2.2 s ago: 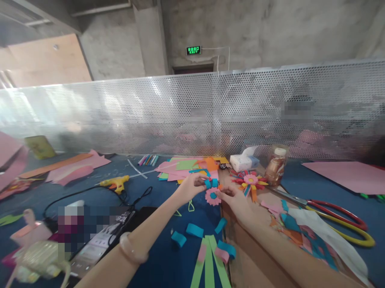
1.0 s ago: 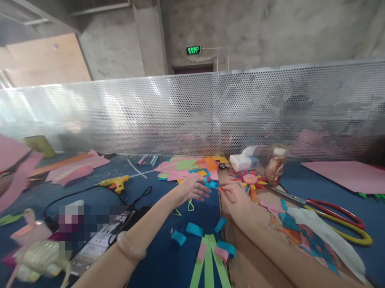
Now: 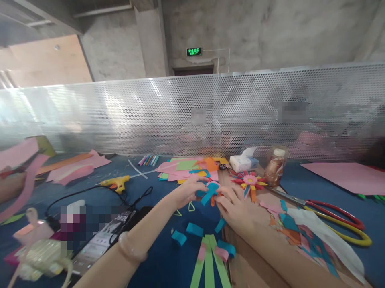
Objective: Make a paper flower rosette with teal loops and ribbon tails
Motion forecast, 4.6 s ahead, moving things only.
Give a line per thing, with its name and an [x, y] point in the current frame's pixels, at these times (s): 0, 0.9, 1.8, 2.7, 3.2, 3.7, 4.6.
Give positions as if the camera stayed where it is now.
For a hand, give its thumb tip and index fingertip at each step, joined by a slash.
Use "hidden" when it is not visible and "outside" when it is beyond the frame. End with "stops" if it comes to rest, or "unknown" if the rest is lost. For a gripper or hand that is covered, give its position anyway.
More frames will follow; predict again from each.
left hand: [209, 189]/[211, 179] [210, 190]/[212, 179] [209, 187]/[212, 179] [209, 179]/[209, 180] [213, 189]/[211, 185] [213, 189]/[210, 179] [208, 178]/[213, 179]
right hand: [218, 198]/[215, 201] [217, 199]/[216, 202] [217, 198]/[216, 202] [220, 186]/[220, 188] [219, 189]/[221, 189] stops

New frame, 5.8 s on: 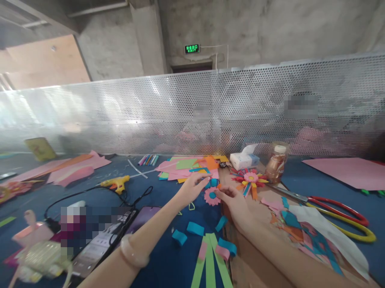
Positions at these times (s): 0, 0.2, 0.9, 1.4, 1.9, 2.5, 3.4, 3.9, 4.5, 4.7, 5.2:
left hand: [210, 178]/[214, 176] [208, 176]/[210, 172] [208, 179]/[209, 175] [215, 190]/[212, 177] [214, 192]/[211, 178] [214, 189]/[214, 184] [213, 191]/[214, 189] [212, 192]/[213, 190] [214, 193]/[214, 190] [214, 195]/[215, 194] [216, 198]/[214, 198]

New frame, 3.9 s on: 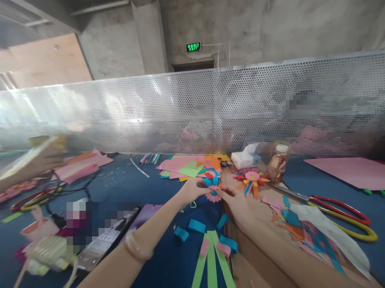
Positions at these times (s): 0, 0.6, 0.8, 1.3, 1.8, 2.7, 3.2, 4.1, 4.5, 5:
pink paper flower with teal center and loops: [214, 193] [214, 194] [216, 196] [215, 198] [215, 198] [215, 199] [222, 192] [209, 230] stops
left hand: [214, 190]/[214, 188] [215, 191]/[216, 189] [216, 193]/[216, 193] [217, 196]/[215, 197] [218, 197]/[216, 198] [218, 196]/[218, 196] [204, 173]/[214, 193] [213, 182]/[215, 193] [215, 188]/[215, 193] [215, 189]/[215, 193]
right hand: [217, 190]/[217, 190] [217, 189]/[216, 190] [217, 189]/[217, 192] [216, 189]/[216, 192] [217, 189]/[216, 191] [218, 190]/[217, 192] [225, 186]/[229, 188] [217, 224]/[211, 209] [220, 219]/[210, 206] [222, 217]/[215, 212]

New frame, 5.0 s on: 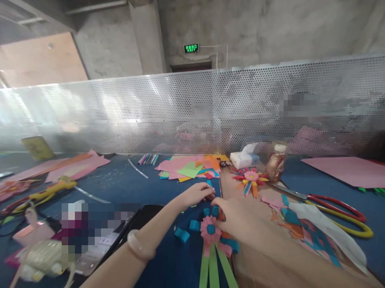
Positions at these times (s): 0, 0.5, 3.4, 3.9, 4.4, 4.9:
left hand: [215, 189]/[215, 193] [215, 189]/[215, 194] [209, 185]/[208, 185] [191, 236]/[195, 220] stops
right hand: [223, 217]/[216, 211] [219, 246]/[212, 254] [236, 213]/[231, 207] [240, 230]/[236, 225] [237, 227]/[234, 227] [237, 232]/[231, 226]

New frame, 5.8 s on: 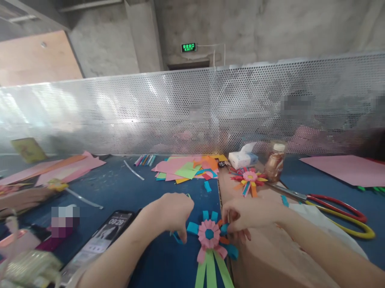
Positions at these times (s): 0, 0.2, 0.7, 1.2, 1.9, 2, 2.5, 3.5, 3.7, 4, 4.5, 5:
teal paper loop: [178, 238] [180, 240] [175, 249] [175, 249] [168, 262] [168, 262] [171, 263] [189, 239] [186, 241] [192, 241] [192, 236] [193, 238]
left hand: [187, 243]/[184, 226] [185, 244]/[188, 225] [182, 237]/[192, 228] [178, 236]/[182, 228] [168, 246]/[176, 238] [170, 263]/[178, 245] [167, 277]/[175, 260] [182, 245]/[191, 233] [182, 251]/[190, 236] [190, 246]/[192, 235] [192, 246]/[190, 233] [196, 249]/[192, 234]
right hand: [231, 233]/[228, 229] [228, 221]/[228, 220] [226, 192]/[231, 198] [226, 191]/[228, 197] stops

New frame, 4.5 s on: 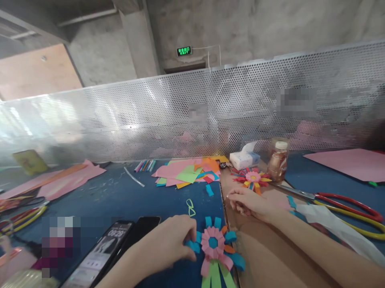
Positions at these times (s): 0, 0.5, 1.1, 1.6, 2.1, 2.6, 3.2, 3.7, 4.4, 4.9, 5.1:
left hand: [195, 258]/[192, 244] [199, 261]/[194, 244] [202, 257]/[194, 240] [187, 239]/[192, 232] [189, 237]/[192, 231] [191, 234]/[194, 228] [192, 233]/[198, 224] [193, 232]/[192, 230] [193, 258]/[186, 247] [194, 256]/[187, 247] [193, 256]/[187, 240]
right hand: [228, 196]/[231, 200] [227, 197]/[230, 201] [227, 198]/[230, 201] [226, 197]/[230, 200] [223, 203]/[222, 209] [222, 213]/[218, 215] [222, 216]/[216, 216] stops

